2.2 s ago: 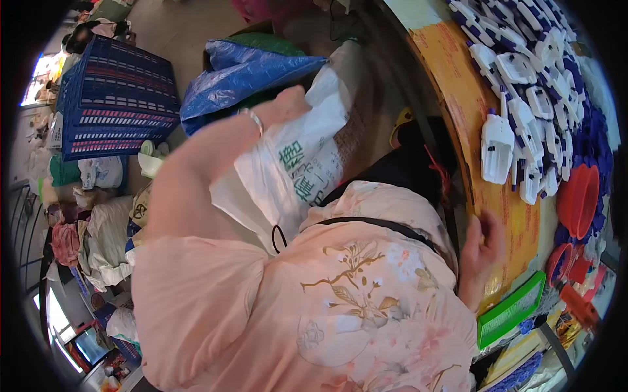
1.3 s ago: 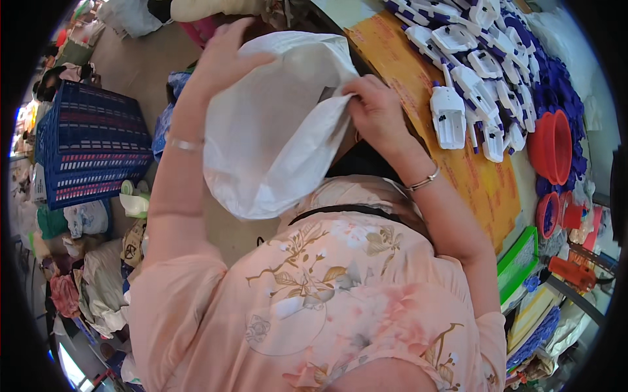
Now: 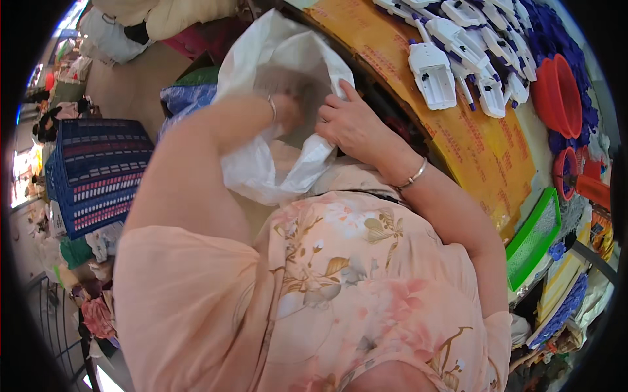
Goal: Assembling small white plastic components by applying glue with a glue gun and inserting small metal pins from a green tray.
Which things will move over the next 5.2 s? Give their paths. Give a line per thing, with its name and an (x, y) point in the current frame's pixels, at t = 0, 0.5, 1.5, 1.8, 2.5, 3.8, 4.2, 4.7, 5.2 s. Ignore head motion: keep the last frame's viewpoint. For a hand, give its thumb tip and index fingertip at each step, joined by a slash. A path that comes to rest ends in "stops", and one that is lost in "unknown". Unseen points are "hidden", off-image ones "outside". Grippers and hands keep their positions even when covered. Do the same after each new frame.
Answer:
white woven sack: (280, 108) (273, 110) (301, 86) stops
green perforated tray: (532, 238) (532, 238) (532, 238) (532, 238) (521, 222) (531, 166) (516, 187) (516, 211) (543, 235)
white and purple plastic toy: (433, 73) (433, 73) (433, 73) (420, 70) (478, 153) (523, 195) (523, 195) (490, 166) (508, 195)
left hand: (283, 130)/(286, 121) (298, 132)/(293, 119) (386, 153)/(400, 124) (383, 54)/(424, 41) (438, 144)/(473, 123) (488, 176)/(496, 176) (467, 255)/(491, 254) (434, 149)/(471, 129) (455, 176)/(491, 159)
right hand: (332, 134)/(330, 136) (339, 105)/(337, 100) (435, 194)/(435, 173) (528, 251)/(538, 252) (517, 259)/(513, 259) (500, 225)/(501, 223) (520, 221)/(523, 220) (521, 239)/(526, 238) (591, 186)/(599, 175)

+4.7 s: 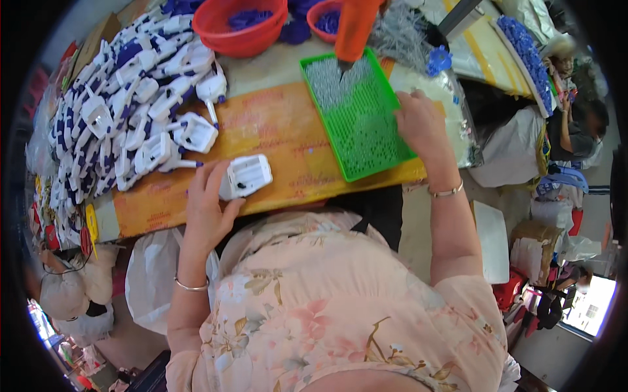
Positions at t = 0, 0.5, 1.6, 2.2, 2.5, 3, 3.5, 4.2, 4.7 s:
green perforated tray: (357, 113) (346, 122) stops
orange electric screwdriver: (355, 29) (307, 31) (400, 61) (408, 60) (409, 60) (425, 58) (358, 73) (344, 77) (420, 57)
white and purple plastic toy: (242, 176) (272, 168) (290, 162) (291, 162) (292, 162) (289, 164) (281, 165) (281, 165) (287, 162)
left hand: (238, 203)/(227, 164) (272, 189)/(264, 147) (287, 186)/(284, 145) (281, 189)/(280, 147) (282, 190)/(278, 147) (281, 188)/(278, 145) (291, 186)/(284, 146) (292, 187)/(286, 147) (288, 184)/(281, 145)
right hand: (397, 113)/(401, 104) (287, 24)/outside (372, 59)/(382, 56) (370, 46)/(380, 60) (375, 52)/(374, 55) (380, 42)/(388, 36) (271, 108)/(299, 70) (265, 109)/(288, 89) (380, 40)/(391, 42)

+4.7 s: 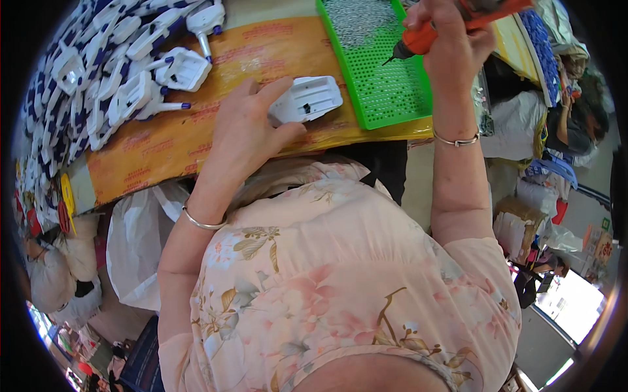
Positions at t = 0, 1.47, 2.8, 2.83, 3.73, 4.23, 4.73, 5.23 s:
orange electric screwdriver: (456, 18) (429, 33) (396, 41) (397, 41) (480, 65) (470, 41) (462, 39) (460, 37)
white and purple plastic toy: (305, 100) (311, 99) (304, 101) (304, 101) (300, 98) (285, 97) (282, 101) (283, 104)
left hand: (291, 128)/(288, 82) (298, 128)/(295, 81) (300, 130)/(299, 82) (301, 129)/(299, 82) (271, 112)/(312, 91) (280, 124)/(294, 85) (285, 125)/(293, 83) (287, 128)/(294, 85)
right hand: outside (372, 14)/outside (319, 70)/(330, 49) (317, 72)/(328, 51) (433, 53)/(443, 34) (440, 23)/(452, 29) (427, 22)/(440, 24) (428, 19)/(439, 20)

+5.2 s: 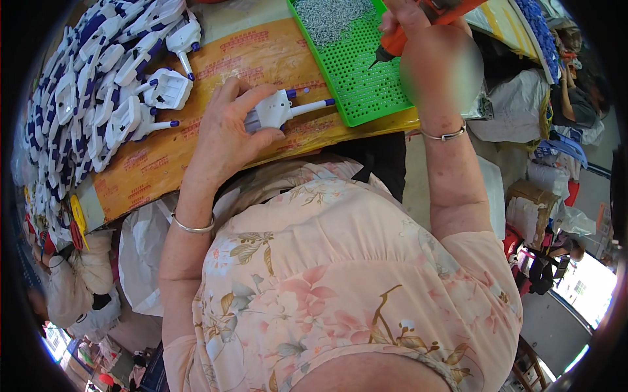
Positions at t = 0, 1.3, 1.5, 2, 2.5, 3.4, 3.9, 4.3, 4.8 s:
orange electric screwdriver: (432, 14) (367, 11) (362, 8) (306, 36) (334, 29) (416, 3) (411, 10) (411, 18) (388, 20)
white and purple plastic toy: (265, 111) (274, 111) (273, 112) (275, 115) (278, 106) (238, 135) (246, 145) (252, 144) (244, 156)
left hand: (272, 134)/(273, 91) (275, 130)/(277, 87) (276, 131)/(276, 88) (280, 131)/(280, 89) (277, 131)/(283, 85) (200, 112)/(251, 105) (203, 123)/(262, 114) (254, 178)/(250, 101) (236, 175)/(246, 111)
right hand: (393, 0)/(406, 0) (278, 23)/outside (273, 26)/outside (230, 92)/(249, 47) (264, 63)/(287, 7) (353, 16)/outside (351, 30)/outside (353, 32)/(360, 0) (328, 32)/(341, 2)

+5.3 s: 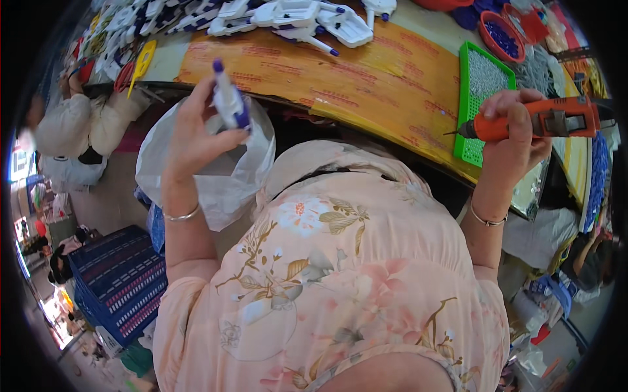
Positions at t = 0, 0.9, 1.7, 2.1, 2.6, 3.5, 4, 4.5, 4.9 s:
orange electric screwdriver: (532, 120) (541, 130) (551, 122) (545, 124) (544, 122) (522, 94) (511, 87) (557, 117) (548, 121)
white and purple plastic toy: (345, 25) (340, 28) (411, 103) (431, 114) (430, 115) (429, 116) (429, 115) (429, 109) (430, 108)
left hand: (244, 132)/(235, 83) (330, 51)/(346, 36) (360, 111)/(391, 80) (395, 132)/(420, 95) (396, 132)/(419, 96) (399, 131)/(420, 99) (400, 131)/(421, 99) (404, 131)/(416, 95) (401, 127)/(414, 87)
right hand: (511, 102)/(520, 90) (502, 113)/(524, 98) (528, 101)/(537, 100) (521, 105)/(528, 101) (516, 102)/(530, 98) (473, 85)/(507, 71) (454, 77)/(486, 69) (543, 112)/(554, 107) (526, 107)/(540, 105)

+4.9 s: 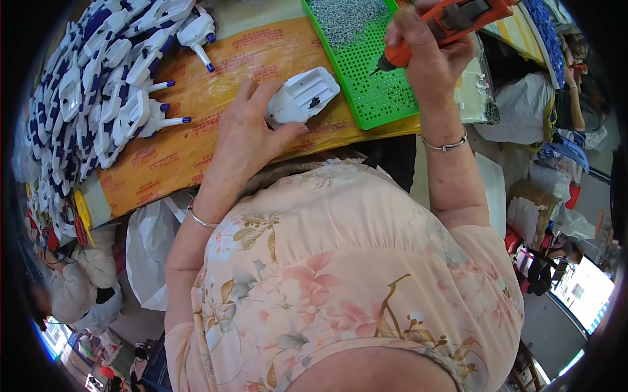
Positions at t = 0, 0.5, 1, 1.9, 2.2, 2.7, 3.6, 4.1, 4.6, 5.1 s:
orange electric screwdriver: (449, 22) (462, 27) (424, 31) (391, 39) (451, 35) (460, 28) (468, 32) (397, 25) (359, 33) (385, 26)
white and purple plastic toy: (303, 98) (306, 98) (307, 94) (301, 98) (294, 88) (268, 97) (284, 104) (288, 104) stops
left hand: (295, 128)/(281, 82) (292, 127)/(284, 80) (298, 128)/(309, 99) (301, 129)/(307, 104) (300, 119)/(281, 98) (267, 113)/(257, 87) (288, 126)/(290, 84) (289, 125)/(292, 84) (290, 124)/(294, 85) (283, 123)/(292, 83)
right hand: (410, 23)/(428, 8) (429, 30)/(445, 10) (350, 83)/(398, 13) (306, 69)/(322, 41) (364, 35)/(398, 3) (416, 22)/(438, 10) (409, 10)/outside (293, 84)/(346, 13) (267, 77)/(290, 29) (301, 45)/(329, 5)

